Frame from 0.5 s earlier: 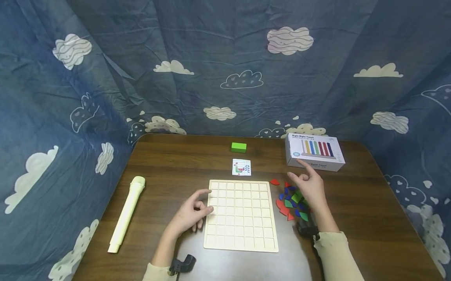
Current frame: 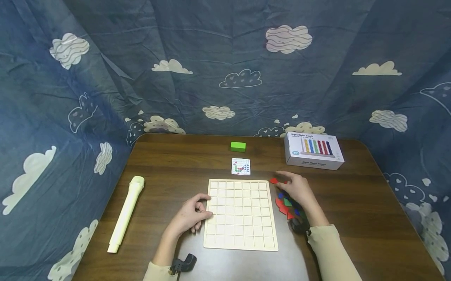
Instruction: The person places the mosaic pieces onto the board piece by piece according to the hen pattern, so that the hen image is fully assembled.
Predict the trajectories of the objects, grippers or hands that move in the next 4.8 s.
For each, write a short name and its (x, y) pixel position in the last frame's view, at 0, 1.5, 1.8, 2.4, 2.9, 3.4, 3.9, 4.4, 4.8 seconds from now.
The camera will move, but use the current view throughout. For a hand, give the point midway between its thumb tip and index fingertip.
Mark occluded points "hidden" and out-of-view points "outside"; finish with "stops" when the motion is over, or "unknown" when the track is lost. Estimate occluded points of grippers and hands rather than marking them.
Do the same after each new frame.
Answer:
red quarter-circle piece: (273, 181) (268, 182) (262, 186) (251, 189) (237, 186) (224, 191) stops
right hand: (282, 177) (271, 180) (264, 187) (254, 187) (242, 186) (231, 191) stops

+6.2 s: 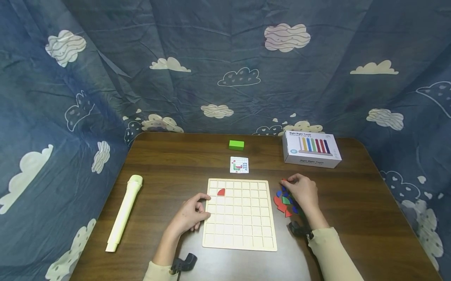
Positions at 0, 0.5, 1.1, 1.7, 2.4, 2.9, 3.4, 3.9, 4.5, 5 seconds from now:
red triangle piece: (284, 182) (284, 182) (284, 181) (261, 184) (214, 197) (211, 200) stops
right hand: (291, 181) (289, 180) (291, 181) (267, 183) (222, 196) stops

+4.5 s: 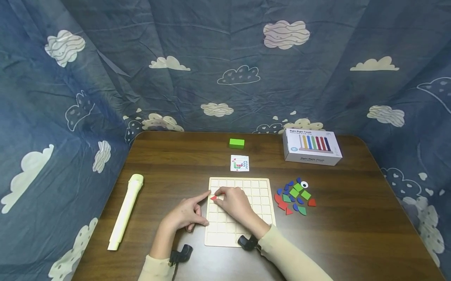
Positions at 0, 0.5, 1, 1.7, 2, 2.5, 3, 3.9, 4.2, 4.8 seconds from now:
white eye piece with black dot: (304, 184) (304, 184) (304, 184) (304, 184) (305, 184) (307, 183) (283, 179) (224, 196) stops
right hand: (221, 197) (222, 196) (296, 174) (310, 183) (311, 184) (310, 183) (288, 179) (229, 196) stops

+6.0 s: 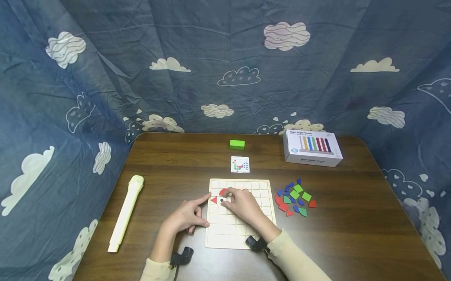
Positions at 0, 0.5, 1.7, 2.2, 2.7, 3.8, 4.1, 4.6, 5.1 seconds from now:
light green square piece: (298, 188) (298, 188) (298, 188) (297, 189) (296, 187) (278, 180) (255, 186) (225, 202) (222, 208)
right hand: (229, 199) (228, 199) (313, 184) (307, 186) (305, 186) (286, 183) (264, 188) (235, 202) (231, 207)

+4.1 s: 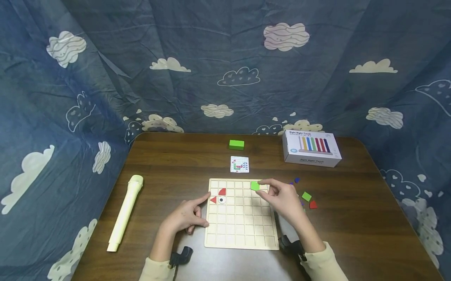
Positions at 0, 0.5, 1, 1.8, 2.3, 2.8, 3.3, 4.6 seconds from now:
light green square piece: (254, 186) (225, 202) (222, 208) stops
right hand: (263, 188) (234, 202) (231, 207) (231, 207) (231, 207) (231, 207) (262, 192) (317, 197)

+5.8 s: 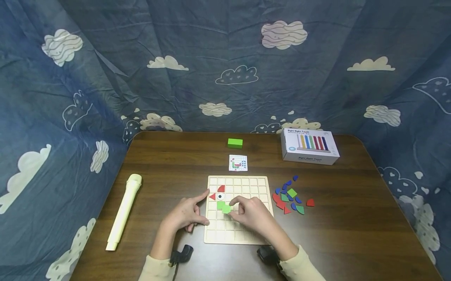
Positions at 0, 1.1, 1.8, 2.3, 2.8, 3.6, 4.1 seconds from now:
dark green quarter-circle piece: (300, 209) (300, 209) (300, 209) (300, 209) (300, 208) (301, 207) (271, 205)
right hand: (237, 209) (230, 213) (230, 213) (239, 208) (299, 202) (307, 208) (278, 207)

